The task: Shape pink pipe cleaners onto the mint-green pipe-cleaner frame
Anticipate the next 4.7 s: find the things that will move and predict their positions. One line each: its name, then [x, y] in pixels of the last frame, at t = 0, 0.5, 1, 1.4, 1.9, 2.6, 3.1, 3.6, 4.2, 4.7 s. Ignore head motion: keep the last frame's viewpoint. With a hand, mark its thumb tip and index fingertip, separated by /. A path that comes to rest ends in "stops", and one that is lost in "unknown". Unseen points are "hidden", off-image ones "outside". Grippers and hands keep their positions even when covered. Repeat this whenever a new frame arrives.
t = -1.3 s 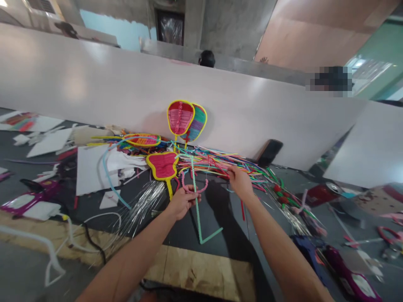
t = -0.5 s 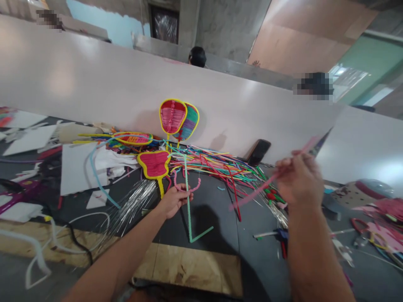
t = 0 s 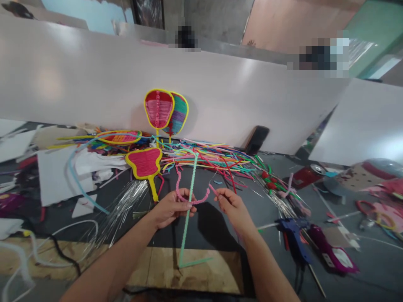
mint-green and pink pipe-cleaner frame: [189, 204] [194, 206] [196, 211] [198, 210] [206, 191] [210, 191] [210, 191] [209, 191] [211, 192] [198, 205]
long pink pipe cleaner: [225, 210] [221, 198] [221, 202] [220, 204] [211, 203] [213, 201] [213, 202] [213, 203] [213, 202] [224, 244]
left hand: [194, 206]/[193, 200] [200, 208]/[197, 203] [200, 210]/[200, 193] [191, 198]/[191, 183] [206, 208]/[211, 199] [206, 202]/[206, 194] [206, 202]/[207, 197] [206, 203]/[207, 199] [206, 200]/[207, 200] [201, 194]/[200, 193]
right hand: [217, 194]/[213, 193] [220, 197]/[214, 193] [213, 203]/[211, 204] [211, 202]/[209, 207] [214, 203]/[203, 205] [215, 203]/[210, 204] [214, 204]/[208, 206] [213, 205]/[207, 205] [214, 204]/[208, 200] [226, 222]/[213, 220]

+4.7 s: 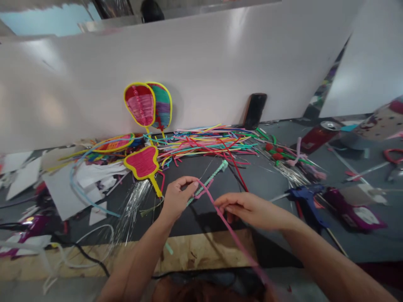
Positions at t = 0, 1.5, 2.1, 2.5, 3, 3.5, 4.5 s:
mint-green and pink pipe-cleaner frame: [198, 194] [207, 199] [220, 172] [222, 177] [198, 208] [200, 198] [196, 215]
long pink pipe cleaner: [228, 226] [190, 168] [182, 165] [182, 168] [188, 166] [209, 172] [205, 178]
left hand: [198, 183]/[198, 182] [202, 192]/[207, 193] [196, 193]/[199, 195] [198, 197]/[200, 201] [190, 193]/[193, 193] [198, 195]/[198, 188] [204, 203]/[203, 209]
right hand: [227, 205]/[214, 206] [195, 174]/[196, 173] [204, 186]/[190, 175] [203, 195]/[188, 181] [202, 201]/[197, 198] [208, 193]/[202, 193] [214, 182]/[210, 191]

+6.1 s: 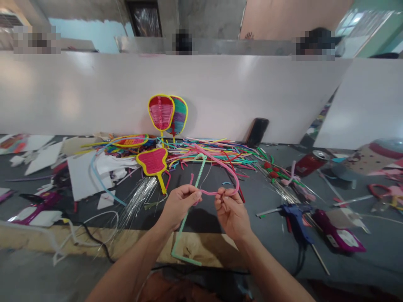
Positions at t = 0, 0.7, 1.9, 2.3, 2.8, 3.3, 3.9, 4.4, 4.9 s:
mint-green and pink pipe-cleaner frame: [191, 201] [184, 193] [210, 197] [213, 213] [204, 218] [186, 207] [184, 204] stops
long pink pipe cleaner: [234, 176] [244, 195] [241, 169] [230, 168] [226, 172] [223, 177] [232, 175] stops
left hand: [203, 192]/[201, 195] [196, 186]/[194, 188] [198, 195]/[204, 191] [205, 198]/[207, 197] [209, 194]/[213, 195] [203, 193]/[205, 190] [200, 186]/[204, 186] [201, 189]/[203, 191] [201, 189]/[203, 192]
right hand: [224, 197]/[228, 194] [232, 194]/[234, 191] [230, 181]/[230, 183] [225, 188]/[223, 192] [215, 188]/[213, 188] [213, 187]/[213, 188] [212, 190]/[211, 190] stops

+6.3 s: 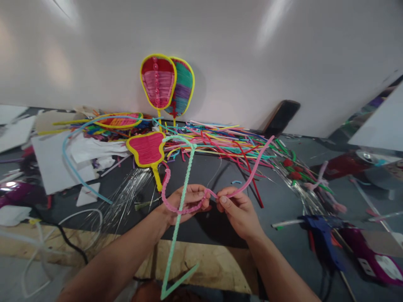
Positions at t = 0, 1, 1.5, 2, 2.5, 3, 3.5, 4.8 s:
mint-green and pink pipe-cleaner frame: [179, 213] [185, 212] [186, 215] [180, 224] [180, 233] [180, 233] [172, 218] [178, 222]
long pink pipe cleaner: [251, 176] [268, 181] [232, 214] [237, 204] [252, 228] [232, 224] [226, 173] [234, 185]
left hand: [206, 194]/[207, 197] [208, 187]/[207, 192] [212, 193]/[209, 198] [213, 208]/[213, 211] [216, 221]/[216, 226] [215, 221]/[214, 226] [200, 195]/[199, 198] [206, 199]/[203, 204]
right hand: [221, 198]/[219, 197] [259, 183]/[254, 182] [228, 205]/[229, 238] [239, 181]/[228, 193] [243, 179]/[230, 176] [215, 194]/[220, 203] [244, 176]/[242, 179] [218, 192]/[220, 197]

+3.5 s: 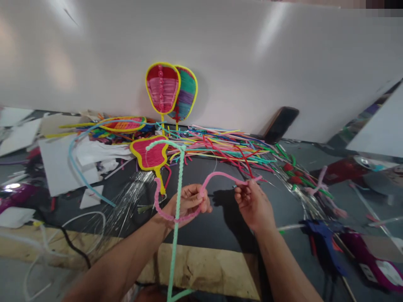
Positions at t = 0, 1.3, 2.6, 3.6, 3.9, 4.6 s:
mint-green and pink pipe-cleaner frame: [177, 221] [183, 224] [190, 237] [186, 218] [189, 219] [191, 229]
long pink pipe cleaner: [229, 177] [236, 189] [249, 189] [252, 190] [253, 194] [247, 188]
left hand: [204, 198]/[203, 201] [210, 202]/[207, 207] [221, 222]/[220, 227] [208, 191]/[207, 196] [213, 192]/[210, 197] [220, 210]/[218, 213]
right hand: [247, 180]/[244, 183] [221, 195]/[223, 200] [218, 203]/[222, 206] [228, 203]/[234, 207] [234, 203]/[237, 209] [226, 198]/[223, 201]

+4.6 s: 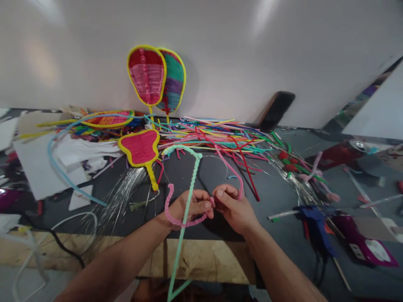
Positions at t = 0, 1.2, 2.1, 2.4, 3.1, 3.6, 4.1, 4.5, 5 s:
mint-green and pink pipe-cleaner frame: [183, 225] [179, 222] [181, 220] [182, 220] [182, 221] [184, 224] [180, 215] [184, 218] [186, 220]
long pink pipe cleaner: [240, 180] [244, 181] [240, 181] [240, 182] [243, 184] [240, 183] [232, 178] [239, 180] [231, 173]
left hand: [212, 204]/[211, 206] [210, 207]/[210, 211] [211, 203]/[210, 208] [211, 202]/[208, 208] [211, 202]/[210, 207] [213, 204]/[212, 208] [205, 189]/[203, 194] [207, 190]/[205, 194] [208, 192]/[206, 198]
right hand: [218, 191]/[215, 194] [213, 200]/[212, 202] [213, 198]/[214, 202] [213, 196]/[215, 199] [213, 198]/[213, 198] [212, 201]/[213, 201] [233, 178]/[232, 183] [214, 197]/[210, 186] [213, 197]/[207, 190]

